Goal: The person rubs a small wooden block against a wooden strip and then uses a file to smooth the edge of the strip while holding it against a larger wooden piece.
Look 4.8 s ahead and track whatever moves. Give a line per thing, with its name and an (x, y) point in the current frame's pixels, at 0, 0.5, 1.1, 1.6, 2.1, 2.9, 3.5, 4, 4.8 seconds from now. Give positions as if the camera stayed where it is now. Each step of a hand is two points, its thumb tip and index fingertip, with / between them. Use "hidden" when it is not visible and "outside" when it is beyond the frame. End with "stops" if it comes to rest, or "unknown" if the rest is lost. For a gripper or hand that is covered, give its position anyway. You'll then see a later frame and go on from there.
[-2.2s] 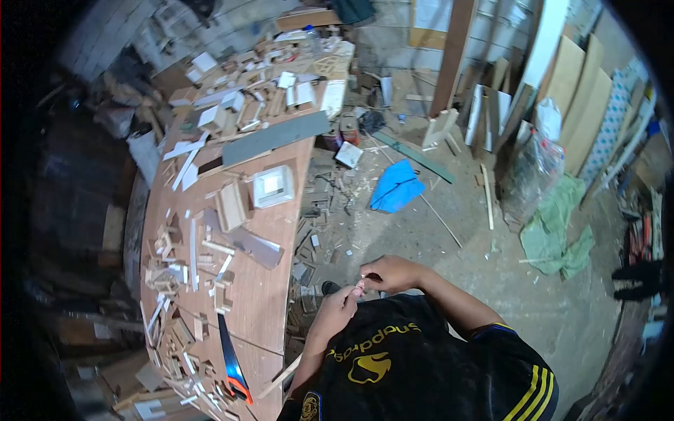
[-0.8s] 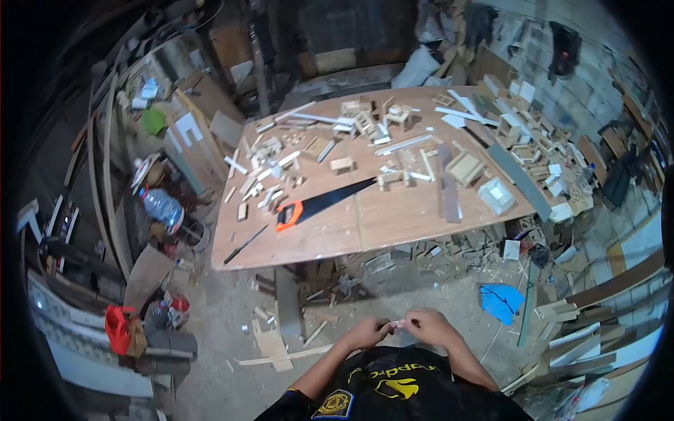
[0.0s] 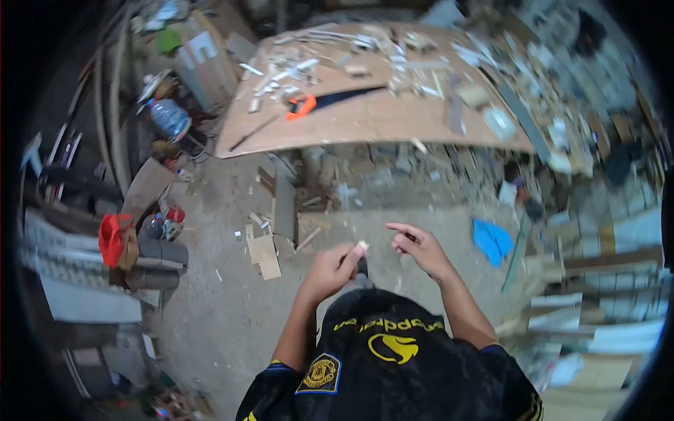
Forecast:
long pale wooden strip: (361, 248) (363, 325) (304, 334) (332, 271) (271, 243) (352, 311) (436, 303) (471, 254) (462, 226)
left hand: (358, 250)/(362, 258) (453, 305)/(444, 310) (384, 295)/(380, 294) (322, 273)/(320, 280) (356, 288)/(348, 290) (436, 320)/(428, 321) (481, 340)/(472, 339) (518, 303)/(511, 301) (529, 247)/(524, 247)
right hand: (396, 239)/(387, 226) (465, 308)/(463, 299) (396, 299)/(400, 297) (327, 272)/(333, 274) (406, 294)/(397, 287) (453, 330)/(446, 323) (488, 338)/(469, 349) (521, 304)/(512, 308) (536, 244)/(524, 255)

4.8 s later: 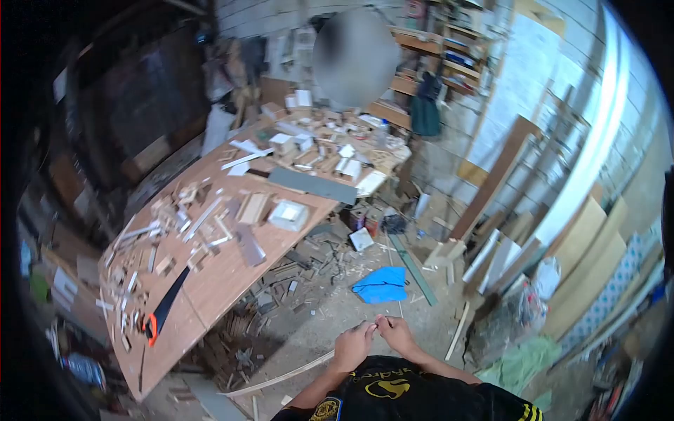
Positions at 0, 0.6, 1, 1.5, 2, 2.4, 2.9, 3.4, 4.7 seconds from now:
long pale wooden strip: (295, 372) (303, 411) outside outside outside (251, 399) (260, 400) (267, 401) hidden
left hand: (371, 327)/(369, 328) (372, 353)/(367, 355) (389, 381)/(382, 382) (370, 420)/(368, 417) outside unknown
right hand: (378, 316)/(378, 330) (368, 346)/(374, 354) (390, 364)/(396, 372) (365, 406)/(379, 412) (277, 417)/outside (269, 413)/(274, 411) (285, 405)/(289, 405) (263, 398)/(268, 399) outside

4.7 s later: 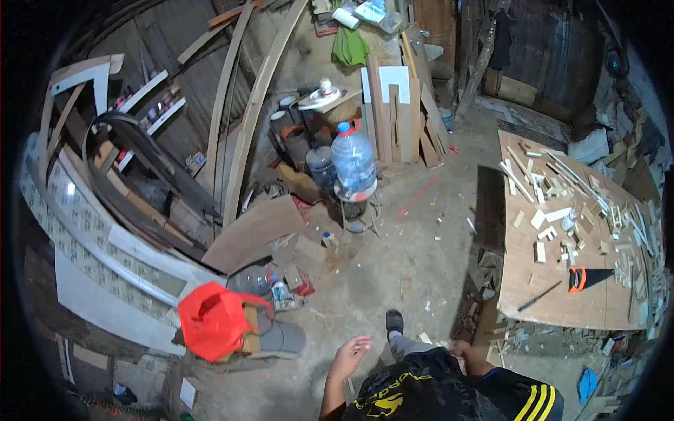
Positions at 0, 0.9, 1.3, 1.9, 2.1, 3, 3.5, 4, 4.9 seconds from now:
long pale wooden strip: hidden hidden hidden hidden hidden (520, 181) (510, 179) (471, 193) (503, 174)
white-faced wooden strip: (516, 181) (516, 181) (516, 181) (518, 185) (516, 190) (517, 180) (508, 180) (469, 192) (503, 175)
left hand: (370, 347)/(370, 339) (411, 189)/(411, 193) (482, 146)/(481, 150) (513, 184)/(520, 180) (511, 188)/(518, 186) (517, 169)/(517, 175) (509, 169)/(504, 172) (471, 181)/(473, 191) (502, 167)/(502, 177)
right hand: (449, 354)/(447, 351) (491, 233)/(492, 232) (512, 242)/(512, 243) (537, 220)/(537, 222) (541, 213)/(540, 213) (520, 188)/(522, 194) (510, 192)/(508, 192) (465, 203)/(462, 204) (505, 178)/(504, 181)

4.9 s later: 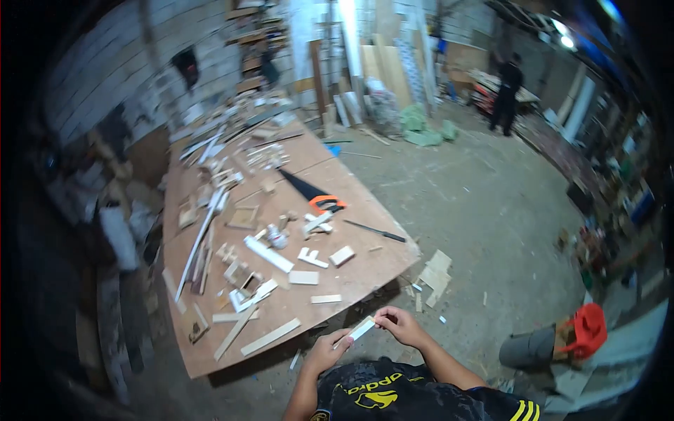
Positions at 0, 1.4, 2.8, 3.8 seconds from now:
long pale wooden strip: (359, 330) (305, 295) (264, 281) (263, 281)
white-faced wooden strip: (359, 330) (302, 296) (262, 283) (260, 282)
wooden sanding block with reddish sandpaper: (342, 256) (342, 256) (318, 246) (276, 255)
left hand: (351, 338)/(351, 332) (292, 304)/(296, 303) (266, 287)/(273, 288) (264, 288)/(266, 285)
right hand: (376, 320)/(373, 321) (315, 286)/(313, 286) (315, 255)/(319, 242) (279, 261)/(280, 229)

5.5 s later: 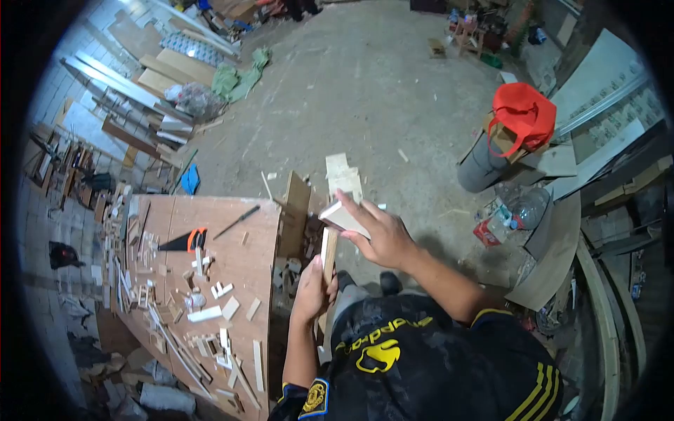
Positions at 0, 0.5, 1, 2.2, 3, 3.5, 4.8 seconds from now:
long pale wooden strip: (331, 258) (342, 212) (275, 123) (297, 104) (360, 118) (343, 109) (261, 148)
white-faced wooden strip: (325, 256) (339, 212) (270, 125) (292, 107) (355, 119) (339, 111) (260, 150)
wooden sanding block with reddish sandpaper: (345, 219) (365, 177) (316, 102) (305, 58) (354, 45) (366, 49) (362, 109)
left hand: (313, 257)/(332, 274) (344, 219)/(342, 220) (256, 110)/(273, 108) (274, 91)/(294, 89) (341, 78)/(361, 90) (315, 87)/(340, 95) (264, 138)/(271, 149)
right hand: (350, 235)/(345, 190) (358, 193)/(366, 154) (309, 117)/(322, 78) (302, 67)/(313, 32) (365, 62)/(349, 32) (365, 60)/(362, 30) (358, 114)/(359, 92)

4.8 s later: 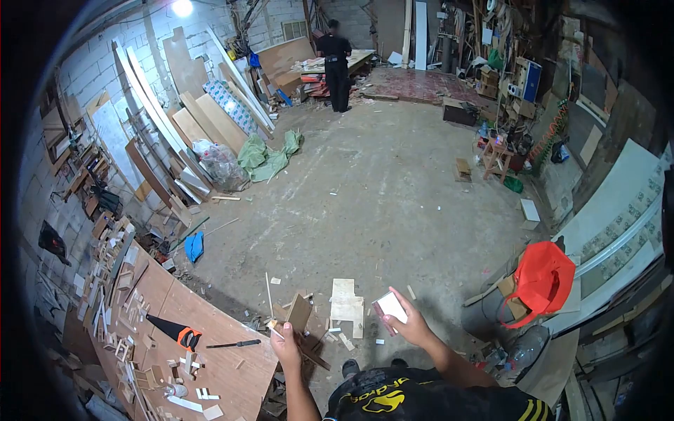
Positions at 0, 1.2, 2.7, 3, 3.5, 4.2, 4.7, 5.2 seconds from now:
long pale wooden strip: (277, 330) (252, 299) (325, 273) (346, 248) (364, 243) (368, 242) (406, 206) (403, 217)
white-faced wooden strip: (276, 333) (250, 299) (323, 277) (344, 251) (363, 246) (368, 244) (405, 207) (405, 215)
wooden sanding block with reddish sandpaper: (391, 312) (362, 307) (351, 305) (372, 277) (394, 268) (399, 261) (423, 239) (437, 247)
left hand: (282, 322)/(287, 332) (253, 296)/(260, 301) (289, 263)/(294, 261) (307, 239)/(311, 237) (328, 237)/(332, 236) (333, 236)/(337, 235) (357, 230)/(362, 230) (388, 223)/(386, 214)
right hand: (386, 317)/(392, 288) (357, 313)/(370, 286) (352, 314)/(354, 301) (376, 285)/(376, 273) (398, 275)/(395, 264) (403, 268)/(400, 258) (421, 248)/(421, 238) (442, 242)/(423, 245)

